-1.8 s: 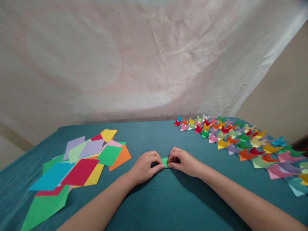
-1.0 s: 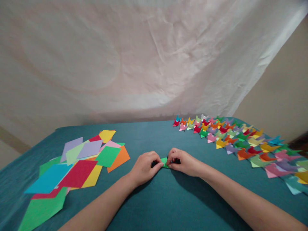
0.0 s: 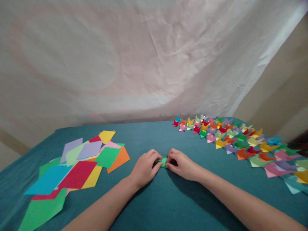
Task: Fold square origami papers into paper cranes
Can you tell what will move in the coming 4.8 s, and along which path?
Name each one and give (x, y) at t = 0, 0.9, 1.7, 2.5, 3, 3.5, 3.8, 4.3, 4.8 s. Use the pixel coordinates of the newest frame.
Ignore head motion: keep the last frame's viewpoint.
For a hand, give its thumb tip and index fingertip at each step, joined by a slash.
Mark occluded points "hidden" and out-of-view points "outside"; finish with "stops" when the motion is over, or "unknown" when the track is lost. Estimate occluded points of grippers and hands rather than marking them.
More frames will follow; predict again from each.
left hand: (162, 163)/(163, 162) (171, 193)/(168, 168) (171, 193)/(168, 168) (163, 172)/(167, 166) (161, 164)/(162, 166) (161, 163)/(161, 165) (161, 162)/(161, 165) (161, 162)/(161, 164) (160, 162)/(162, 162)
right hand: (167, 165)/(168, 166) (179, 165)/(166, 166) (183, 171)/(166, 169) (168, 163)/(163, 160) (168, 164)/(163, 160) (170, 165)/(165, 160) (169, 164)/(167, 164) stops

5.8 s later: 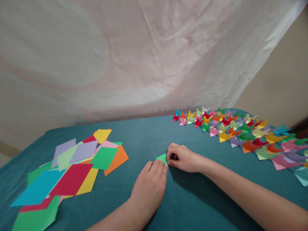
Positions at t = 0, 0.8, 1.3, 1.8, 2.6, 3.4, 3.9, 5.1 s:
left hand: (162, 177)/(168, 167) (160, 178)/(167, 166) (161, 177)/(167, 165) (160, 175)/(166, 165) (158, 175)/(161, 165) (159, 164)/(164, 160) (160, 163)/(163, 161) (160, 162)/(159, 165)
right hand: (170, 162)/(169, 162) (172, 162)/(171, 164) (175, 163)/(169, 164) (176, 172)/(167, 165) (175, 171)/(167, 165) (178, 165)/(166, 165) (165, 158)/(164, 159) (166, 159)/(164, 159)

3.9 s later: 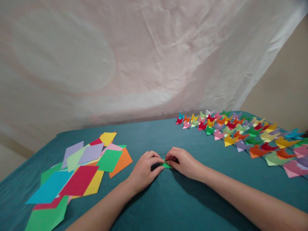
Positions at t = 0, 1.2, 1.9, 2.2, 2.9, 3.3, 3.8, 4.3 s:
left hand: (164, 167)/(167, 164) (163, 165)/(163, 168) (163, 167)/(165, 161) (163, 168)/(167, 166) (164, 167)/(165, 167) (161, 164)/(162, 163) (158, 162)/(159, 162) (160, 168)/(166, 164)
right hand: (169, 162)/(167, 163) (170, 162)/(168, 163) (170, 165)/(167, 162) (170, 165)/(168, 163) (171, 163)/(169, 163) (174, 170)/(165, 165) (170, 168)/(166, 167) (171, 165)/(170, 167)

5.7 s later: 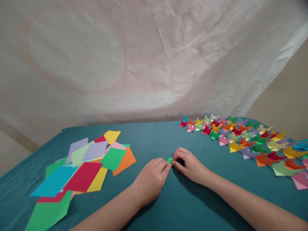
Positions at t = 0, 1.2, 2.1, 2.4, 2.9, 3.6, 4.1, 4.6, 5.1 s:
left hand: (166, 174)/(172, 168) (168, 175)/(173, 168) (159, 179)/(168, 169) (161, 180)/(169, 167) (163, 179)/(169, 167) (163, 176)/(167, 168) (161, 173)/(162, 175) (164, 172)/(170, 166) (164, 172)/(169, 166)
right hand: (174, 162)/(175, 164) (180, 163)/(170, 163) (179, 169)/(172, 166) (178, 168)/(172, 166) (178, 169)/(172, 165) (178, 170)/(173, 166) (178, 171)/(173, 166) (178, 170)/(173, 166) (178, 168)/(173, 165)

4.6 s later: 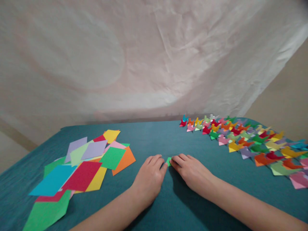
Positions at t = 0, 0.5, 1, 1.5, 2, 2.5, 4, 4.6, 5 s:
left hand: (164, 171)/(169, 166) (164, 171)/(169, 166) (163, 169)/(169, 163) (164, 169)/(168, 163) (165, 172)/(168, 165) (164, 173)/(167, 167) (173, 162)/(171, 156) (170, 153)/(168, 156) (171, 154)/(169, 157)
right hand: (177, 169)/(173, 166) (177, 167)/(172, 165) (178, 168)/(171, 164) (176, 168)/(170, 163) (175, 169)/(170, 163) (174, 168)/(169, 163) (175, 158)/(176, 162) stops

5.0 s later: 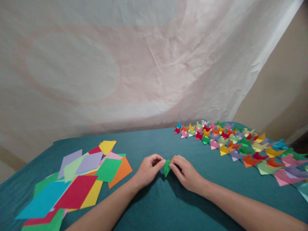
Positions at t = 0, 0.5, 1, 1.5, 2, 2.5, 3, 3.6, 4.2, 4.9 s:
folded green origami paper: (167, 167) (167, 167) (168, 169) (167, 166) (165, 169) (166, 166) (168, 162) (167, 161) stops
left hand: (166, 162)/(165, 165) (166, 162)/(165, 165) (167, 164)/(166, 167) (165, 161)/(164, 164) (165, 159)/(165, 163) (167, 165)/(166, 166) (166, 161)/(164, 162) (165, 160)/(164, 156) stops
right hand: (171, 165)/(172, 171) (172, 162)/(171, 165) (168, 169)/(169, 168) (170, 168)/(169, 166) (169, 169)/(171, 172) (169, 166)/(171, 169) (172, 160)/(173, 165) (171, 159)/(172, 158) stops

